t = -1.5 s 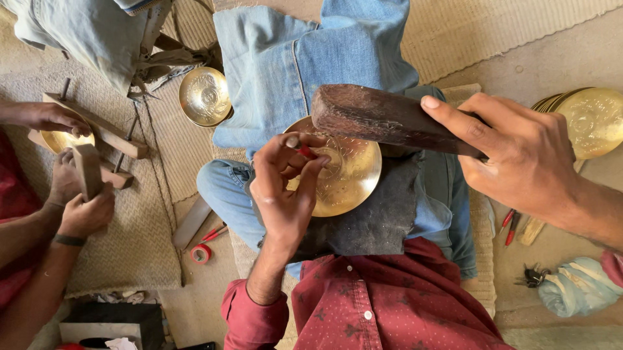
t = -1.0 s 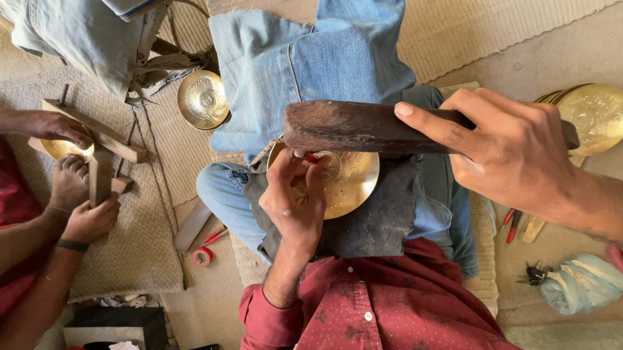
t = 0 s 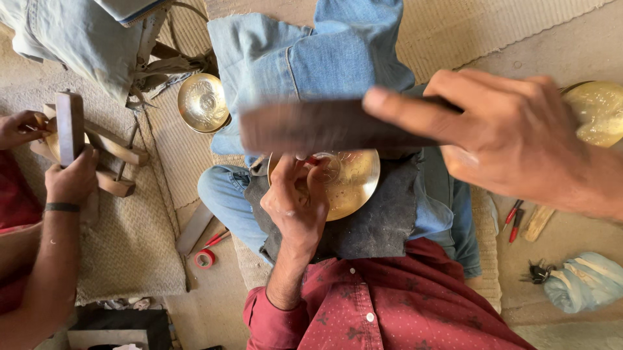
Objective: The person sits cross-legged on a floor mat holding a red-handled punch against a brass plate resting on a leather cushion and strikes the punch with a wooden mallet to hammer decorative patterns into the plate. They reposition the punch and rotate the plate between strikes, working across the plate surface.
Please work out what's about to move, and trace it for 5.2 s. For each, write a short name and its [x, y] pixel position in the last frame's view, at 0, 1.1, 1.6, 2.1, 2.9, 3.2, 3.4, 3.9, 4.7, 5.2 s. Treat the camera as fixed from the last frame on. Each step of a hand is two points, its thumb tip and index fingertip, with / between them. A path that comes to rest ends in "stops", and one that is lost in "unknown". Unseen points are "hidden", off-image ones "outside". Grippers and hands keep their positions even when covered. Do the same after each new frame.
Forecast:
dark wooden mallet: [389, 124] [399, 121] [425, 108] [398, 112] [390, 100] [401, 107] [399, 105] [418, 106] [507, 148] [462, 157]
red-handled punch: [311, 159] [311, 161] [310, 155] [304, 154] [305, 152] [306, 151] [305, 151] [310, 155] [358, 153] [359, 152]
left hand: [316, 163]/[294, 153] [313, 166]/[296, 156] [316, 157]/[292, 143] [312, 156]/[287, 144] [314, 156]/[286, 141] [314, 156]/[287, 141] [313, 157]/[290, 141] [313, 154]/[296, 143] [347, 161]/[361, 136] [343, 161]/[366, 136]
right hand: [455, 121]/[375, 94] [458, 129]/[378, 91] [473, 95]/[383, 100] [451, 118]/[374, 78] [448, 118]/[363, 66] [460, 117]/[372, 74] [461, 116]/[369, 73] [466, 101]/[367, 87] [462, 184]/[513, 150] [472, 184]/[511, 161]

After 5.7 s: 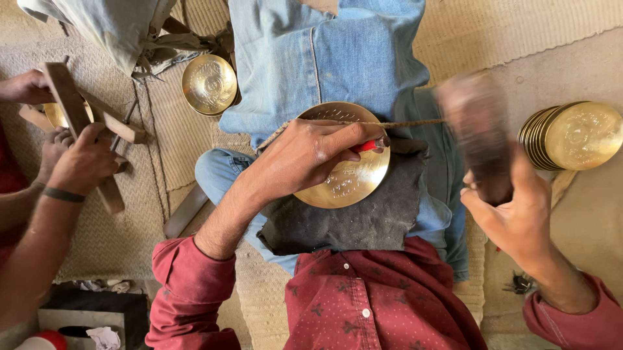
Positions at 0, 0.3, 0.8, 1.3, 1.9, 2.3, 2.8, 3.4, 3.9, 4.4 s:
dark wooden mallet: [484, 146] [455, 160] [461, 159] [550, 145] [561, 167] [501, 139] [471, 134] [449, 149] [451, 139] [445, 122]
left hand: [350, 153]/[376, 130] [347, 152]/[375, 132] [348, 153]/[369, 135] [354, 152]/[368, 131] [355, 153]/[379, 127] [355, 151]/[372, 121] [355, 146]/[372, 123] [355, 153]/[369, 131] [351, 152]/[365, 136] outside/[372, 349]
right hand: [470, 179]/[497, 136] [479, 182]/[500, 133] [488, 178]/[491, 138] [484, 172]/[570, 134] [495, 174]/[573, 150] [461, 177]/[514, 121] [472, 170]/[479, 121] [467, 167]/[484, 116] [453, 176]/[473, 117] [420, 170]/[443, 137]

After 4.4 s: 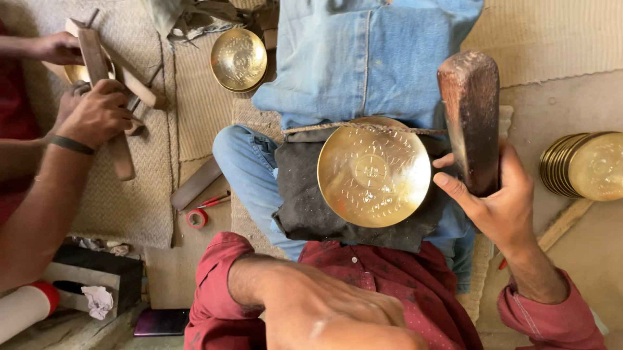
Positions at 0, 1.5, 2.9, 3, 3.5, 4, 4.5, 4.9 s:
dark wooden mallet: [473, 131] [444, 71] [461, 68] [464, 64] [471, 71] [479, 75] [460, 110] [445, 113]
red-handled punch: hidden [318, 119] [317, 150] [318, 140] [324, 129] [331, 125] [370, 154] [374, 135]
engraved brass plate: [374, 172] [371, 161] [371, 143] [372, 142] [375, 144] stops
left hand: outside/[373, 344] [333, 136]/[328, 101] [325, 151]/[320, 110] [323, 143]/[325, 104] [323, 134]/[333, 104] [326, 126]/[331, 105] [361, 162]/[373, 136] [363, 143]/[371, 122]
right hand: [440, 176]/[468, 147] [423, 141]/[444, 93] [431, 124]/[464, 77] [432, 121]/[467, 78] [434, 128]/[464, 97] [435, 123]/[469, 101] [425, 159]/[453, 133] [418, 164]/[449, 127]

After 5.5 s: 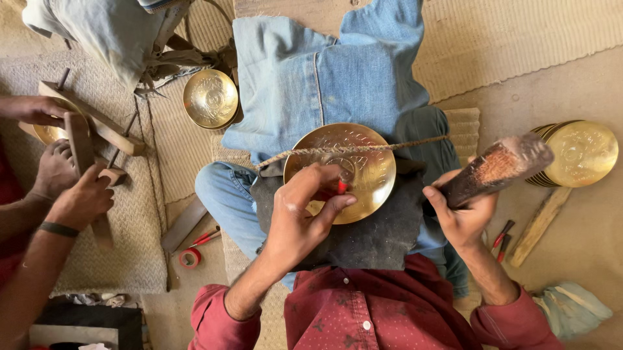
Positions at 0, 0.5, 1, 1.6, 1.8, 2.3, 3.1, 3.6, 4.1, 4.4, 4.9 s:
dark wooden mallet: [490, 173] [481, 144] [546, 121] [406, 152] [403, 149] [412, 138] [409, 166] [539, 128] [445, 141] [423, 170] [438, 147]
red-handled punch: [342, 185] [336, 183] [340, 179] [338, 180] [340, 180] [341, 180] [343, 182] [355, 182] stops
left hand: [351, 199]/[340, 175] [342, 196]/[331, 169] [344, 196]/[333, 165] [342, 196]/[330, 165] [344, 193]/[332, 163] [341, 194]/[334, 167] [343, 192]/[336, 172] [354, 202]/[351, 170] [356, 199]/[351, 168] [357, 197]/[347, 175] [355, 196]/[352, 167]
right hand: [424, 187]/[441, 180] [442, 191]/[468, 170] [480, 164]/[524, 108] [433, 183]/[410, 130] [432, 181]/[407, 134] [439, 182]/[427, 118] [448, 185]/[420, 140] [465, 178]/[503, 135] [445, 196]/[450, 125] [449, 193]/[441, 132] [455, 198]/[430, 143]

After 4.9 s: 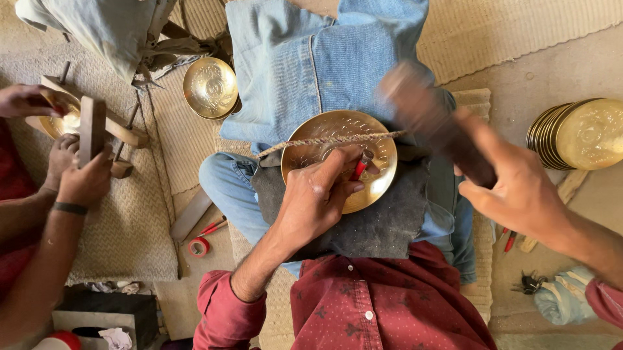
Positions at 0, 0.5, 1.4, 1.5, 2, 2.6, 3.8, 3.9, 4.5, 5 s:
dark wooden mallet: [446, 131] [451, 147] [442, 139] [448, 143] [442, 133] [445, 129] [438, 138] [442, 142] [497, 150] [496, 111]
red-handled punch: [360, 168] [362, 169] [363, 166] [363, 167] [362, 167] [363, 165] [366, 165] [368, 165] [306, 169] [311, 162]
left hand: [359, 184]/[355, 155] [359, 187]/[361, 154] [364, 184]/[359, 148] [363, 184]/[359, 150] [362, 185]/[358, 153] [363, 181]/[360, 151] [368, 180]/[361, 146] [368, 182]/[364, 147] [324, 178]/[298, 158] [327, 170]/[301, 152]
right hand: [463, 183]/[437, 127] [462, 183]/[459, 127] [463, 179]/[455, 112] [467, 179]/[446, 121] [466, 175]/[458, 107] [466, 173]/[465, 115] [466, 168]/[454, 107] [468, 165]/[449, 112] [434, 164]/[466, 137] [449, 170]/[481, 151]

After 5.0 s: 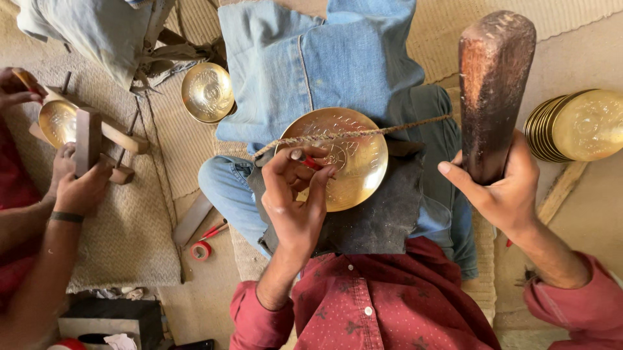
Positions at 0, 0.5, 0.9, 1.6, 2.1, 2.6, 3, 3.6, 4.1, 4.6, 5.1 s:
dark wooden mallet: [491, 105] [394, 131] [344, 96] [424, 124] [367, 123] [419, 129] [359, 119] [367, 112] [415, 127] [404, 125] [388, 122]
red-handled punch: [309, 161] [311, 172] [310, 170] [312, 169] [314, 169] [317, 173] [312, 170] stops
left hand: [325, 169]/[297, 152] [321, 171]/[295, 163] [321, 169]/[295, 164] [322, 169]/[297, 166] [323, 171]/[299, 162] [320, 171]/[294, 160] [323, 170]/[298, 163] [322, 170]/[305, 155] [322, 169]/[302, 150] [321, 172]/[312, 156] [320, 169]/[300, 156]
right hand: [446, 166]/[478, 145] [423, 161]/[420, 95] [417, 148]/[386, 76] [444, 131]/[351, 106] [439, 139]/[354, 90] [447, 132]/[353, 103] [435, 119]/[355, 93] [432, 132]/[363, 98] [447, 139]/[369, 95] [449, 132]/[366, 101] [435, 122]/[356, 102]

